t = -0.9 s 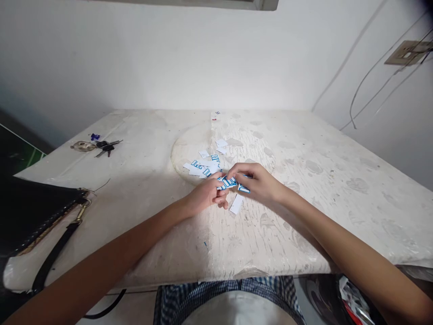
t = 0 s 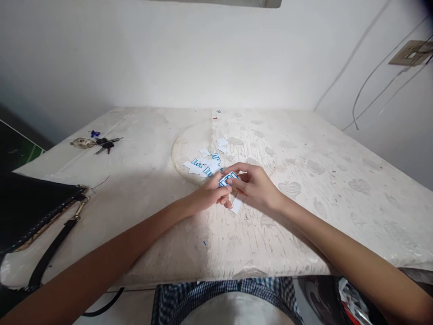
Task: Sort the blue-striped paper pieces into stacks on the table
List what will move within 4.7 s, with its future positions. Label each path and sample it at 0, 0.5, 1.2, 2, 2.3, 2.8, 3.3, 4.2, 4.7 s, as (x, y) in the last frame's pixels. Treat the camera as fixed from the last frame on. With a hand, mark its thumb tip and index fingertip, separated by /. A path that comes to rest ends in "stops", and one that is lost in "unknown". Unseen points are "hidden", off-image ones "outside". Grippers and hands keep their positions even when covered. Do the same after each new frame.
stack of blue-striped paper pieces: (227, 180) (221, 174) (221, 172) (222, 174) (223, 175) (223, 182) (209, 164) (202, 161) (206, 162)
left hand: (234, 189)/(236, 179) (225, 178)/(222, 167) (225, 177)/(222, 167) (225, 177)/(221, 170) (226, 180)/(222, 177) (226, 174)/(227, 181) (211, 168)/(212, 161) (203, 165)/(202, 163) (210, 166)/(206, 165)
right hand: (229, 179)/(223, 177) (245, 201)/(233, 201) (246, 203)/(245, 208) (243, 204)/(233, 202) (244, 199)/(237, 205) (235, 180)/(232, 185) (234, 178)/(224, 169) (237, 179)/(223, 168) (238, 184)/(219, 172)

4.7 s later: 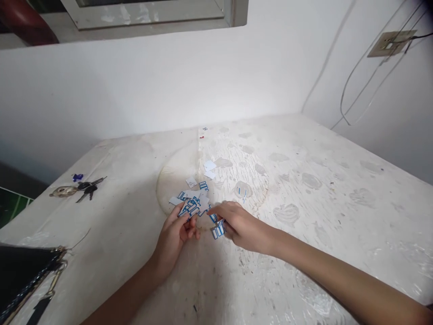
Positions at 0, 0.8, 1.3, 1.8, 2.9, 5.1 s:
stack of blue-striped paper pieces: (191, 207) (220, 222) (213, 209) (187, 206) (211, 229) (127, 197)
white-backed paper pieces: (210, 169) (210, 169) (210, 169) (210, 169) (210, 169) (207, 179)
left hand: (195, 213)/(193, 208) (221, 225)/(222, 221) (216, 213)/(216, 202) (188, 209)/(186, 211) (217, 233)/(221, 229) (128, 201)/(127, 196)
right hand: (230, 225)/(207, 216) (232, 210)/(213, 199) (235, 203)/(217, 197) (235, 200)/(220, 194) (220, 231)/(203, 224) (209, 187)/(201, 175)

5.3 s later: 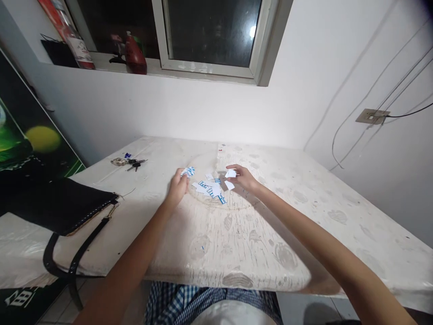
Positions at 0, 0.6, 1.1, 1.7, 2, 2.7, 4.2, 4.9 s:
stack of blue-striped paper pieces: (180, 176) (240, 203) (242, 213) (237, 201) (238, 198) stops
white-backed paper pieces: (230, 177) (246, 185) (239, 196) (243, 191) (249, 183) hidden (242, 186) hidden
right hand: (228, 180)/(226, 169) (242, 185)/(245, 172) (235, 198)/(234, 189) (240, 196)/(236, 186) (242, 187)/(243, 178) (244, 191)/(238, 190) (244, 190)/(236, 182) (239, 193)/(233, 191)

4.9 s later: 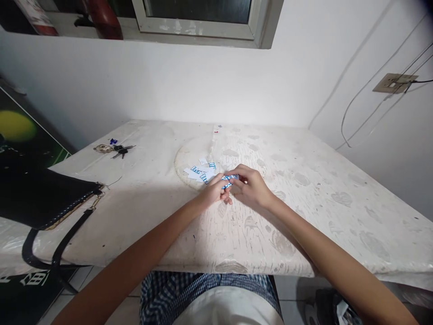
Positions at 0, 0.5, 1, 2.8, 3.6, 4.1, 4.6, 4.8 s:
blue-striped paper strip: (196, 171) (196, 171) (196, 171) (196, 171) (194, 169) (196, 170) (227, 178) (226, 181)
left hand: (230, 180)/(230, 180) (229, 179)/(230, 177) (227, 180)/(228, 181) (225, 183)/(229, 179) (230, 189)/(233, 187) (229, 190)/(233, 188) (225, 186)/(226, 185) (226, 191)/(228, 183)

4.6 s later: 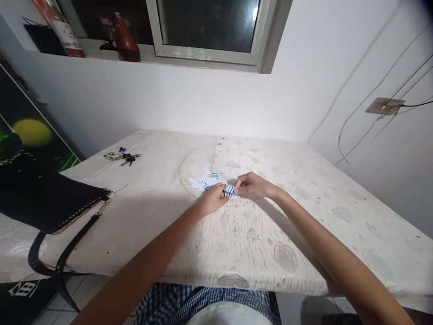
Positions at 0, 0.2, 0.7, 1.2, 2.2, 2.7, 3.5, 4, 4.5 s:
stack of blue-striped paper pieces: (229, 191) (229, 193) (234, 193) (235, 194) (234, 196) (234, 194) (231, 193) (233, 193) (237, 198)
small white paper piece: (207, 171) (207, 171) (207, 171) (205, 171) (215, 169) (221, 168) (242, 190) hidden hidden
right hand: (233, 189)/(236, 190) (235, 193)/(237, 193) (230, 179)/(224, 177) (210, 176)/(201, 171) (210, 177)/(208, 175) (224, 168)/(221, 169) (239, 192)/(235, 191) (237, 195)/(232, 184) (216, 180)/(212, 180)

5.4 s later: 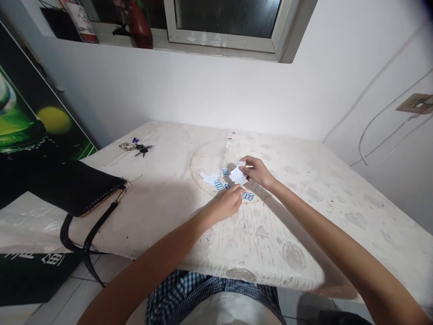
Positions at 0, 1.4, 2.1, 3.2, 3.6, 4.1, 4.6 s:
bunch of blue-striped paper strips: (238, 174) (255, 188) (255, 187) (260, 194) (259, 194) (258, 194) (263, 189)
right hand: (239, 167)/(240, 166) (261, 193)/(255, 189) (256, 191)/(251, 184) (263, 200)/(254, 196) (259, 196)/(251, 193) (256, 195)/(250, 193) (263, 192)/(257, 189)

